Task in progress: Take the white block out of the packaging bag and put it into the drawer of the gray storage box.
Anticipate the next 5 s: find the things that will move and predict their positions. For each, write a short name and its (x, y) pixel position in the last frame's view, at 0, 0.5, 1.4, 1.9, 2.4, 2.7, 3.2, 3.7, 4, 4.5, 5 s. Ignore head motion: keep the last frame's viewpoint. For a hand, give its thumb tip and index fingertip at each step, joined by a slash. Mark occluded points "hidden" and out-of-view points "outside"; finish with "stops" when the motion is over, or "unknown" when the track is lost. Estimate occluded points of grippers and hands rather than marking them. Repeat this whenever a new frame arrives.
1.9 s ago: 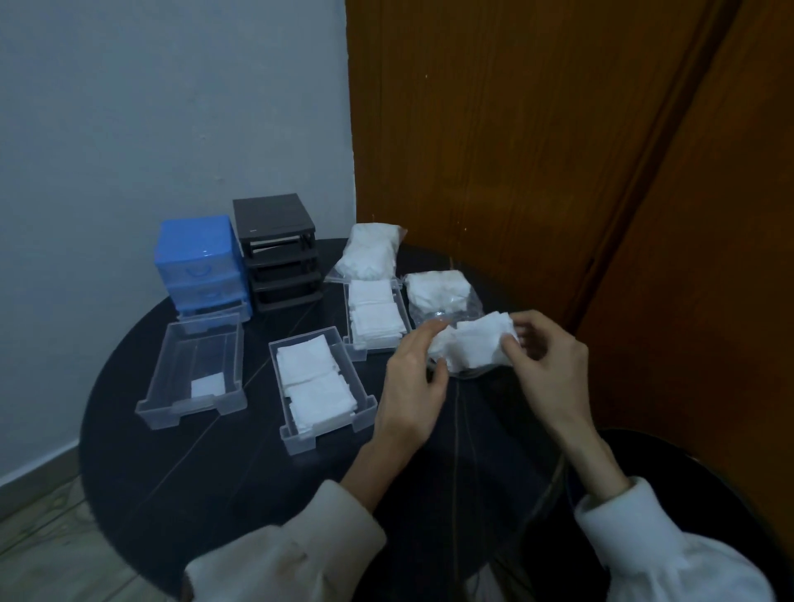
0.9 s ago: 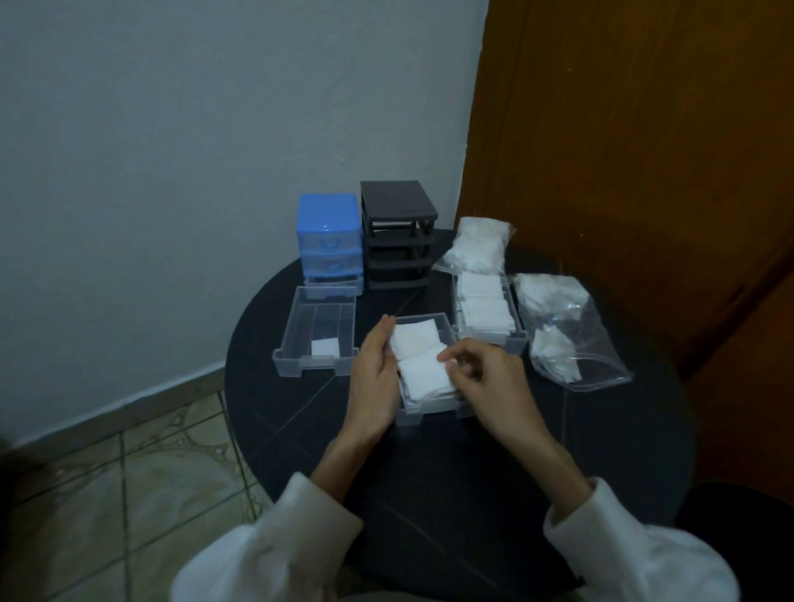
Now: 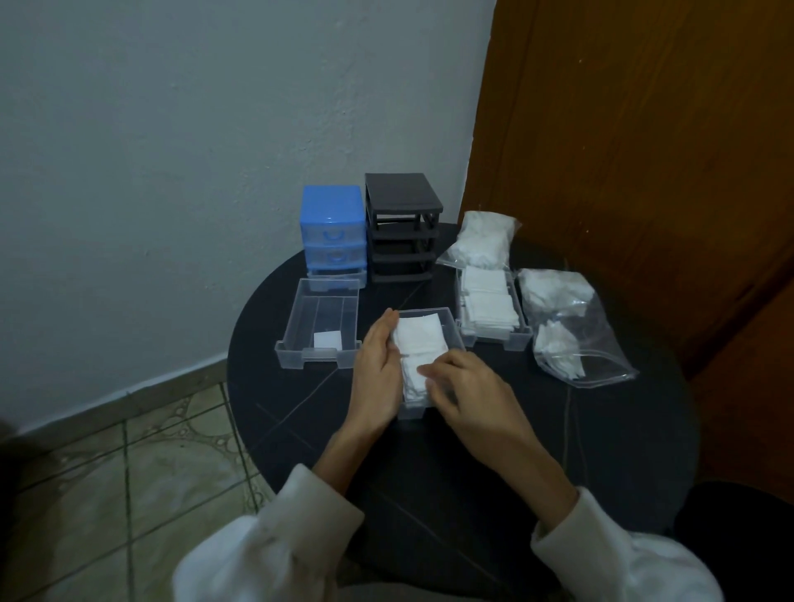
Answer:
white square cotton pad: (421, 376) (437, 371) stops
white square cotton pad: hidden hidden hidden hidden (580, 366) (580, 368) (579, 364) (594, 362) (627, 351) (616, 334) (474, 322)
left hand: (392, 339)/(396, 308) (434, 335)/(460, 304) (562, 354)/(569, 324) (560, 348)/(567, 322) (570, 356)/(567, 322) (575, 366)/(569, 323) (574, 367)/(566, 324) (567, 366)/(566, 327) (566, 366)/(568, 325) (584, 383)/(580, 326) (397, 336)/(410, 299)
right hand: (427, 371)/(414, 358) (528, 366)/(514, 354) (575, 369)/(575, 352) (574, 370)/(573, 368) (598, 370)/(593, 373) (603, 371)/(596, 370) (592, 372)/(590, 361) (627, 361)/(621, 355) (656, 347)/(648, 340) (647, 330)/(656, 323) (496, 315)/(493, 308)

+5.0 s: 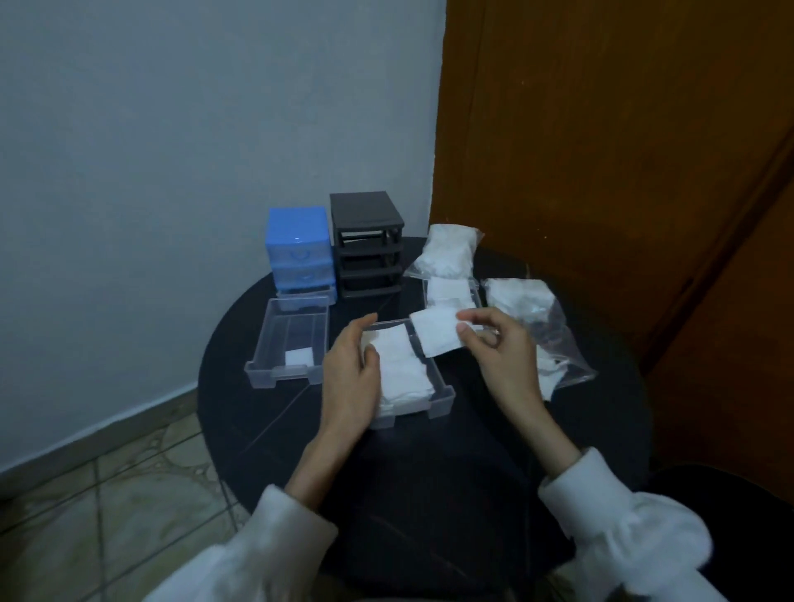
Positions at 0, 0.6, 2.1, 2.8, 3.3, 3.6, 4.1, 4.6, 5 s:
white square cotton pad: (439, 330) (386, 339) stops
white square cotton pad: hidden hidden hidden (538, 369) (537, 368) (545, 369) (533, 347) (488, 326) (478, 336)
white square cotton pad: hidden hidden hidden (543, 369) (541, 367) (549, 369) (540, 347) (494, 325) (484, 332)
left hand: (366, 348)/(377, 312) (364, 361)/(358, 324) (366, 355)/(371, 316) (521, 373)/(533, 332) (510, 368)/(531, 346) (508, 367)/(527, 333) (523, 336)/(523, 310) (480, 313)/(490, 306) (479, 332)/(473, 317)
right hand: (459, 322)/(455, 315) (404, 335)/(402, 324) (404, 345)/(390, 325) (536, 395)/(542, 365) (541, 398)/(526, 370) (559, 364)/(549, 358) (544, 330)/(560, 310) (503, 312)/(490, 305) (479, 327)/(477, 315)

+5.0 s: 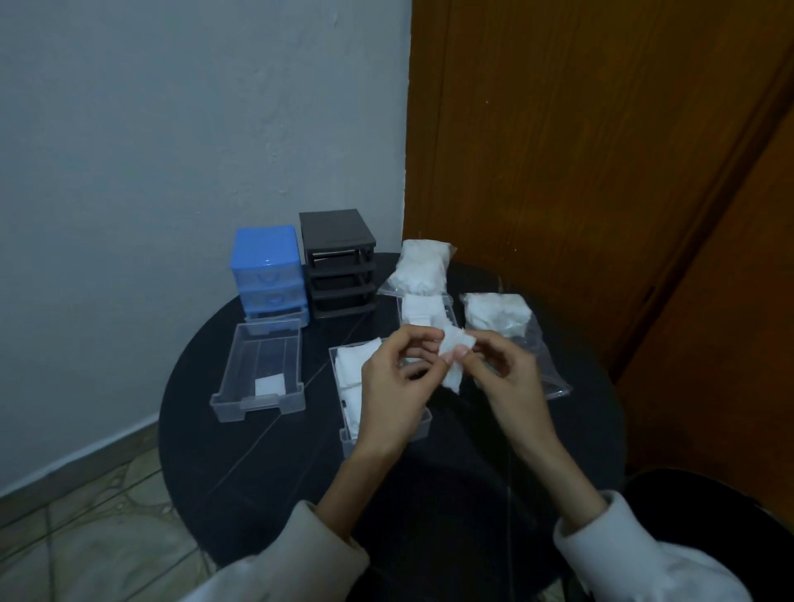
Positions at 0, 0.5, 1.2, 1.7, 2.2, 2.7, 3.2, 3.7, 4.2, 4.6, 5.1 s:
clear plastic drawer: (370, 397) (370, 397) (370, 397) (370, 397) (370, 397) (370, 397) (370, 397) (370, 397) (370, 397) (377, 391) (354, 358)
white square cotton pad: (452, 356) (439, 354) (424, 352) (351, 331) (344, 360) (383, 398) (385, 402) (360, 344) stops
white square cotton pad: (457, 354) (445, 351) (434, 349) (410, 336) (420, 341) (415, 346) (414, 341) (372, 360) (344, 320) stops
left hand: (452, 353)/(446, 338) (437, 347)/(431, 337) (428, 359)/(417, 334) (339, 325)/(339, 319) (327, 348)/(329, 334) (378, 378)/(385, 367) (382, 379)/(389, 371) (314, 357)/(332, 341) (380, 346)/(377, 318) (411, 369)/(383, 333) (378, 340)/(366, 310)
right hand: (452, 348)/(449, 336) (439, 342)/(433, 334) (427, 344)/(418, 336) (412, 319)/(403, 314) (419, 324)/(409, 322) (412, 332)/(401, 324) (412, 326)/(402, 314) (358, 343)/(351, 335) (401, 331)/(387, 329) (411, 331)/(416, 299) (398, 321)/(411, 293)

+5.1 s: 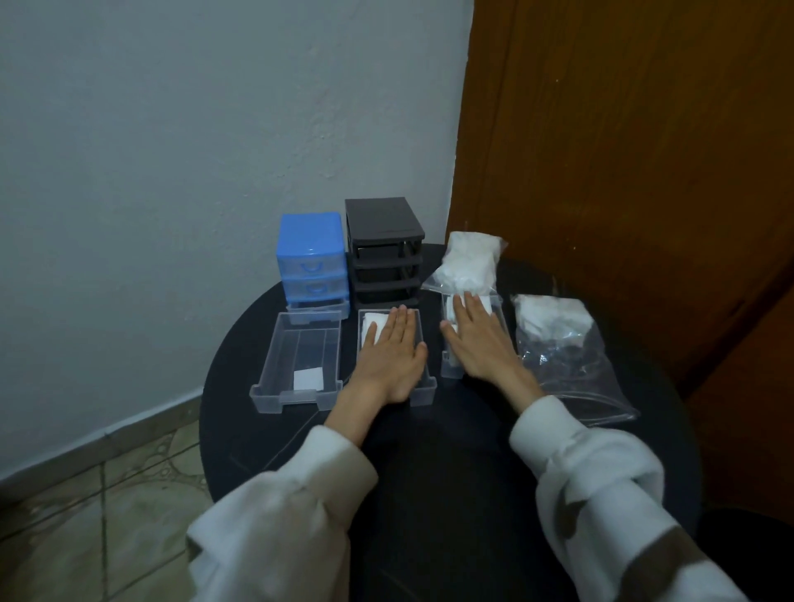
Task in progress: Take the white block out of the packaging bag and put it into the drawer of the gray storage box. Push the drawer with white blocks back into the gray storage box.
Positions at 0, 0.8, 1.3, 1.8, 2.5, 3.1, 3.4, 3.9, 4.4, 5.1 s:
clear plastic drawer: (396, 357) (403, 339) stops
clear zip bag of white pads: (567, 355) (567, 355) (567, 355) (570, 360) (595, 411) (599, 435) (597, 435) (594, 461) (597, 418) (593, 419)
left hand: (421, 339)/(410, 306) (429, 323)/(416, 295) (453, 300)/(437, 263) (555, 321)/(546, 293) (566, 358)/(581, 320) (565, 364)/(583, 356) (564, 373)/(583, 357) (556, 356)/(571, 352) (579, 363)/(580, 337) (564, 351)/(564, 369)
right hand: (442, 320)/(458, 290) (438, 327)/(448, 298) (469, 291)/(480, 260) (571, 319)/(573, 296) (611, 345)/(601, 323) (604, 372)/(601, 363) (601, 381)/(604, 369) (597, 374)/(596, 367) (613, 367)/(626, 355) (606, 369)/(603, 372)

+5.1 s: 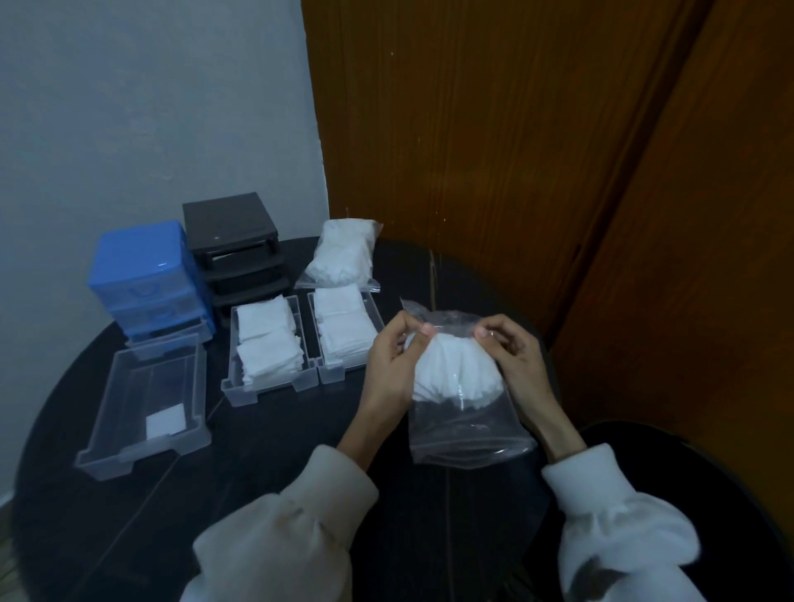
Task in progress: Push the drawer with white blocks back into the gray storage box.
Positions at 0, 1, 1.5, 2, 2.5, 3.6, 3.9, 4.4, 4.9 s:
clear zip bag of white pads: (462, 386) (462, 356) (457, 362) (462, 363) (454, 351) (437, 332) (439, 332) (438, 319) (436, 324)
stack of white cotton pads: hidden hidden hidden hidden hidden (471, 356) (475, 356) (498, 350) (408, 346)
left hand: (430, 326)/(431, 344) (441, 336)/(429, 303) (428, 334)/(432, 327) (435, 331)/(440, 316) (481, 381)/(481, 342) (457, 354)/(458, 323) (460, 353)/(460, 320) (461, 339)/(458, 301) (255, 339)/(262, 307)
right hand: (472, 333)/(469, 337) (489, 319)/(497, 300) (474, 333)/(489, 306) (480, 326)/(486, 311) (519, 324)/(513, 323) (476, 365)/(483, 358) (480, 360)/(485, 353) (507, 353)/(509, 354) (425, 341)/(428, 334)

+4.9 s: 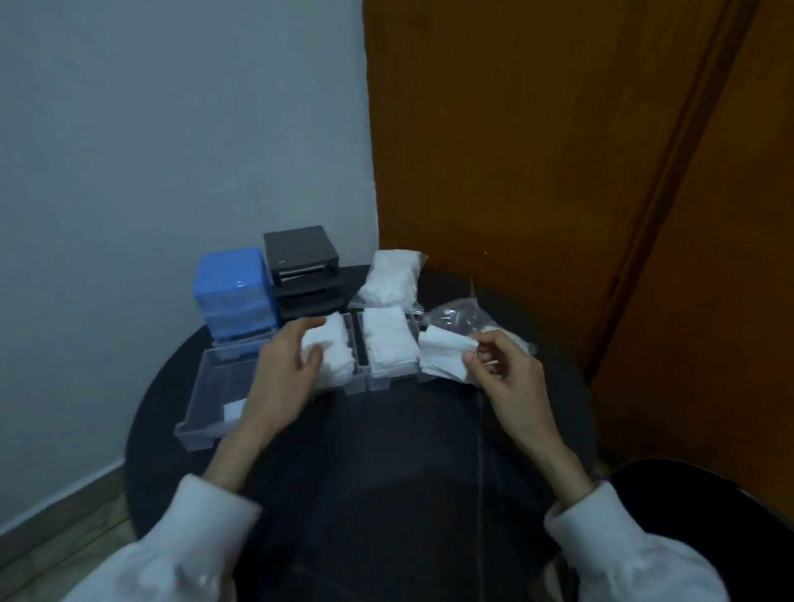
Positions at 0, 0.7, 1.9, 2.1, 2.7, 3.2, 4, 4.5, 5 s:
clear plastic drawer: (223, 392) (228, 397) (353, 446) (370, 439) (380, 429) stops
stack of white cotton pads: (448, 354) (262, 398) (364, 443) (381, 438) (400, 423) stops
stack of white cotton pads: hidden hidden hidden hidden hidden (497, 357) (500, 362) (516, 357) (490, 353)
left hand: (319, 343)/(326, 317) (188, 392)/(181, 356) (291, 431)/(293, 442) (309, 427)/(309, 439) (377, 353)/(378, 340) (495, 364)/(495, 334) (481, 362)/(493, 345) (484, 363)/(493, 335) (424, 362)/(431, 331)
right hand: (463, 353)/(466, 347) (301, 384)/(277, 370) (364, 421)/(346, 434) (382, 425)/(359, 429) (491, 368)/(482, 363) (508, 367)/(505, 349) (509, 382)/(507, 358) (532, 356)/(527, 358) (508, 338)/(502, 330)

